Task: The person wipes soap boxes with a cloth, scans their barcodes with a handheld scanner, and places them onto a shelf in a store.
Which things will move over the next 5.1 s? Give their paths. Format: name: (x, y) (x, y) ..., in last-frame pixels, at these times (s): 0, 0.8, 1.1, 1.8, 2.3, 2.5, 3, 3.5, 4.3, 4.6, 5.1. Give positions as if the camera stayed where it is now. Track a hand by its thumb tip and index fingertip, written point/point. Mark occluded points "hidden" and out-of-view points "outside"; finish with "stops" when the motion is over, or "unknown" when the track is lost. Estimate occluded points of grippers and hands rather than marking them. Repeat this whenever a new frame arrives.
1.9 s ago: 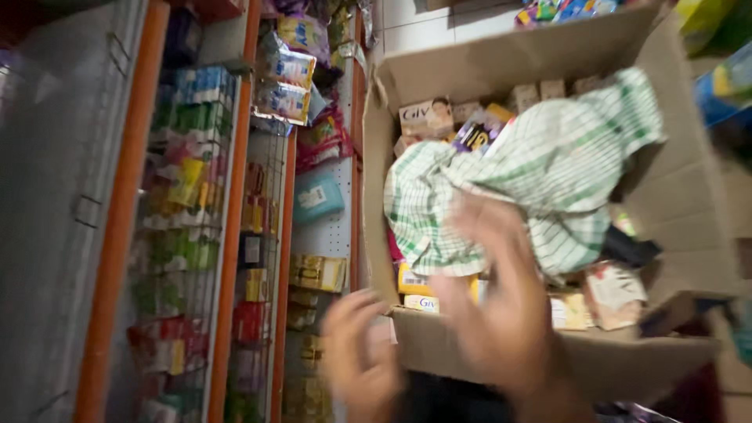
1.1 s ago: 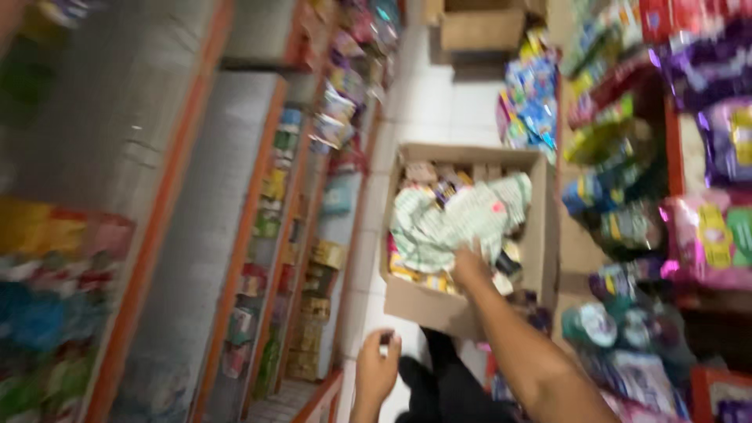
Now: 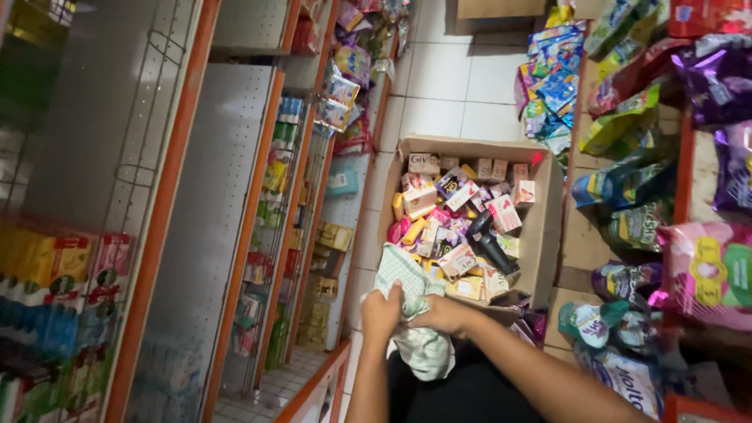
green and white checked cloth: (414, 308) (541, 339) (520, 304) (416, 245) (435, 260) (446, 288) (489, 275) (447, 280) (437, 249) stops
white and orange Giv soap box: hidden (424, 229) (422, 214) (391, 245) (422, 255) (421, 259) (448, 256) (386, 243) (312, 320) (232, 380) (138, 384)
left hand: (400, 281)/(394, 299) (441, 243)/(422, 230) (413, 213)/(414, 214) (393, 254)/(412, 244) (427, 266)/(425, 256) (425, 270)/(416, 261) (448, 272)/(449, 251) (385, 258)/(383, 234) (313, 331)/(298, 318) (221, 416)/(213, 405) (210, 406)/outside
right hand: (410, 326)/(398, 312) (569, 375)/(561, 351) (556, 301)/(556, 281) (404, 286)/(401, 272) (436, 267)/(437, 263) (445, 288)/(444, 281) (488, 276)/(486, 274) (458, 300)/(451, 282) (328, 329)/(317, 313) (242, 393)/(228, 372) (130, 380)/(130, 363)

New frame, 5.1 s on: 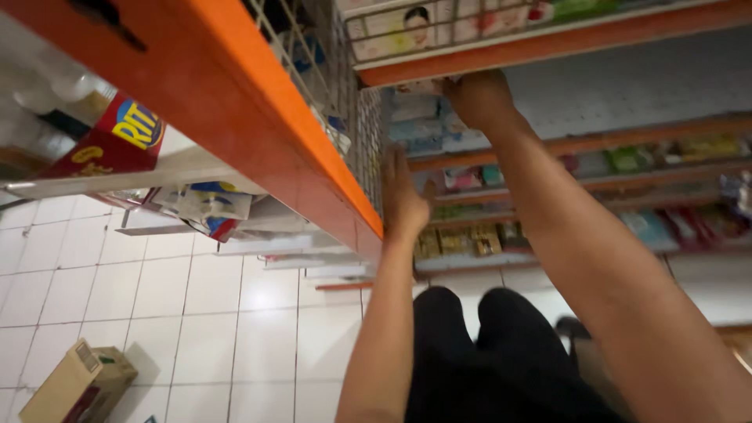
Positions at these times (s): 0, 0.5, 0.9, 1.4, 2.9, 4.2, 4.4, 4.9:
white and orange Giv soap box: (425, 86) (418, 109) stops
left hand: (428, 177)/(401, 145) (429, 182)/(403, 155) (596, 344)/(605, 309) outside outside outside outside outside
right hand: (438, 75)/(451, 67) (435, 107)/(451, 68) (603, 314)/(599, 301) outside outside outside outside outside

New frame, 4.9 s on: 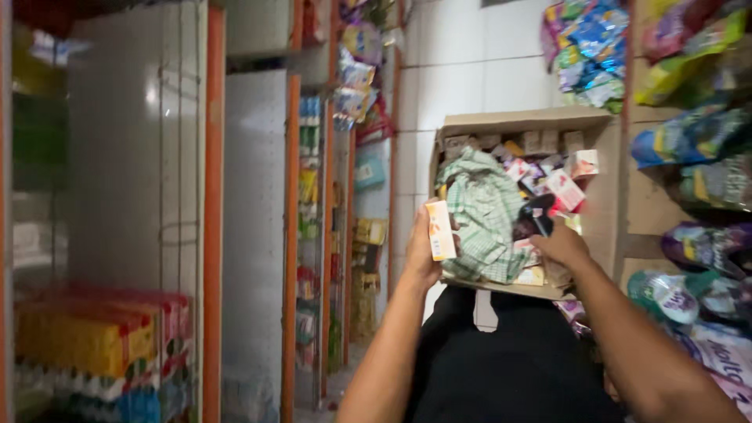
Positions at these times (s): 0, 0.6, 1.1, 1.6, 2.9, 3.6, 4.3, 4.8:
black handheld barcode scanner: (537, 221) (494, 301) (381, 311) (236, 322) (239, 294) stops
white and orange Giv soap box: (441, 230) (463, 226) (354, 314) outside outside outside outside outside
left hand: (420, 208)/(445, 207) (467, 200)/(476, 188) (331, 303)/(346, 284) outside outside outside (348, 407)/(354, 398) (502, 319)/(496, 312)
right hand: (532, 241)/(552, 222) (533, 334)/(511, 279) (418, 296)/(411, 284) (259, 307)/(250, 290) outside (229, 417)/(208, 418) (335, 399)/(328, 382) (526, 275)/(528, 266)

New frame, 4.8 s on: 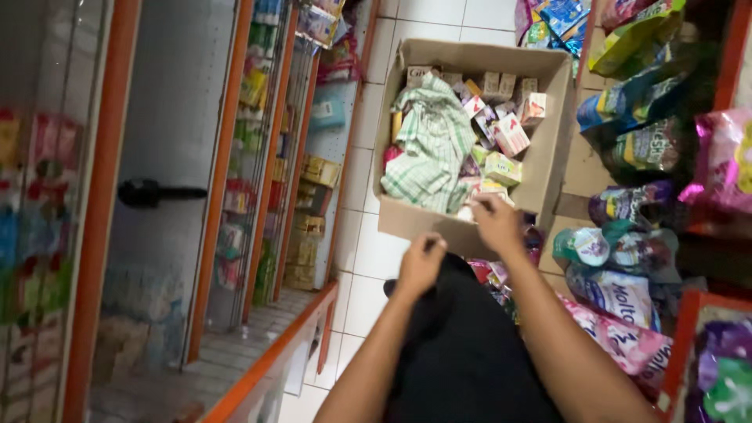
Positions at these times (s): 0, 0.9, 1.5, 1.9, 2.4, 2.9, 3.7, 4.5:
green and white checked cloth: (429, 147) (446, 187) (395, 208) (368, 190) (407, 117) (409, 148) (400, 138) (400, 138)
left hand: (444, 241)/(440, 237) (424, 203)/(420, 190) (371, 231)/(374, 236) (337, 201)/(338, 203) (418, 135)/(410, 117) (421, 192)/(407, 170) (462, 186)/(448, 171) (461, 177)/(448, 165)
right hand: (474, 202)/(477, 196) (462, 215)/(462, 226) (464, 157)/(472, 143) (462, 184)/(473, 164) (495, 211)/(493, 187) (493, 193)/(500, 183) (516, 116)/(553, 105) (492, 66)/(527, 55)

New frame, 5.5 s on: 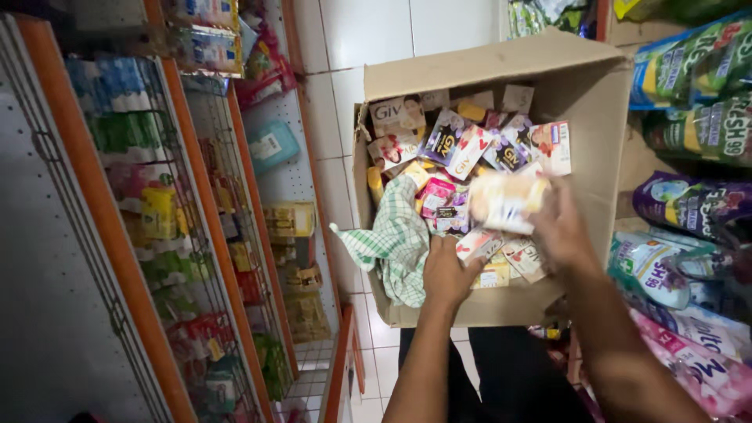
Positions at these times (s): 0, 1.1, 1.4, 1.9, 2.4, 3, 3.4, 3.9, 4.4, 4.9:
stack of white and yellow Giv soap boxes: (508, 202) (475, 235) (462, 246) (429, 256) (415, 256) stops
white Giv soap box with barcode: (435, 100) (435, 100) (435, 100) (435, 100) (429, 99) (423, 99) (436, 107) (446, 187) (438, 201) (438, 201)
left hand: (483, 261)/(457, 245) (459, 240)/(443, 206) (447, 240)/(442, 211) (423, 244)/(418, 228) (400, 246)/(412, 232) (401, 249)/(405, 227) (405, 249)/(410, 231) stops
right hand: (522, 216)/(539, 177) (500, 257)/(494, 208) (512, 235)/(483, 222) (448, 260)/(450, 219) (391, 122)/(416, 107) (398, 102)/(452, 69) (407, 108)/(439, 85) (444, 202)/(453, 178) (393, 125)/(412, 101) (412, 137)/(433, 141)

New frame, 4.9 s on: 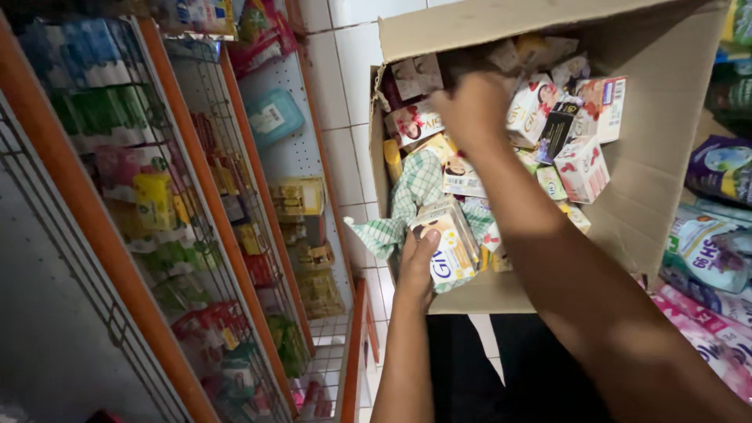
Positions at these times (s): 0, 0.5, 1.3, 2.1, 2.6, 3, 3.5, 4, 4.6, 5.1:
cream Giv soap box with woman's face: hidden hidden hidden (552, 130) (544, 145) (537, 157) (537, 157) (537, 157) (544, 195) (464, 289)
green Giv Hijab soap box: hidden hidden hidden (482, 116) (483, 107) (484, 101) (531, 131) (498, 147) stops
left hand: (435, 235)/(436, 212) (436, 235)/(435, 212) (436, 236)/(436, 213) (434, 235)/(438, 213) (437, 236)/(441, 217) (436, 236)/(439, 215) (434, 234)/(437, 214) (429, 232)/(434, 213) (443, 249)/(418, 210) (422, 247)/(408, 215)
right hand: (437, 106)/(461, 110) (419, 87)/(456, 69) (504, 65)/(519, 50) (559, 151)/(567, 110) (474, 115)/(467, 96) (494, 118)/(512, 98) (519, 100)/(516, 104) (542, 172)/(532, 113) (552, 218)/(554, 191) (493, 279)/(505, 266)

